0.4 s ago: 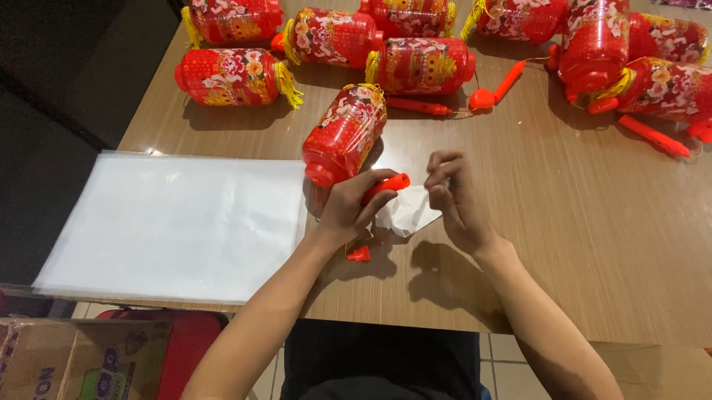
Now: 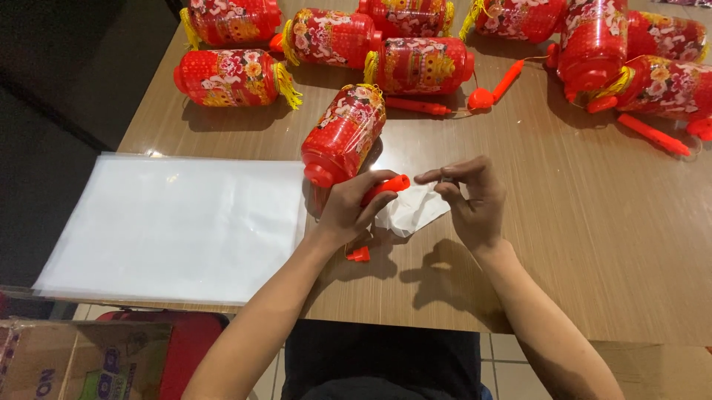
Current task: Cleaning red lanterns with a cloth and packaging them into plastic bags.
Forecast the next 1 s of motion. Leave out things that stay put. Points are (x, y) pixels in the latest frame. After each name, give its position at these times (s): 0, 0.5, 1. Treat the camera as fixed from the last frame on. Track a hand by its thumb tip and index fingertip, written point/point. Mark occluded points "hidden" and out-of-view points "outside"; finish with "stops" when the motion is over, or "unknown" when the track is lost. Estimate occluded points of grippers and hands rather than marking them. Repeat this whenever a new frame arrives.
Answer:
blue and white battery: hidden (455, 178) (431, 178)
right hand: (437, 184)/(445, 176) (474, 164)/(467, 163) (445, 157)/(434, 167)

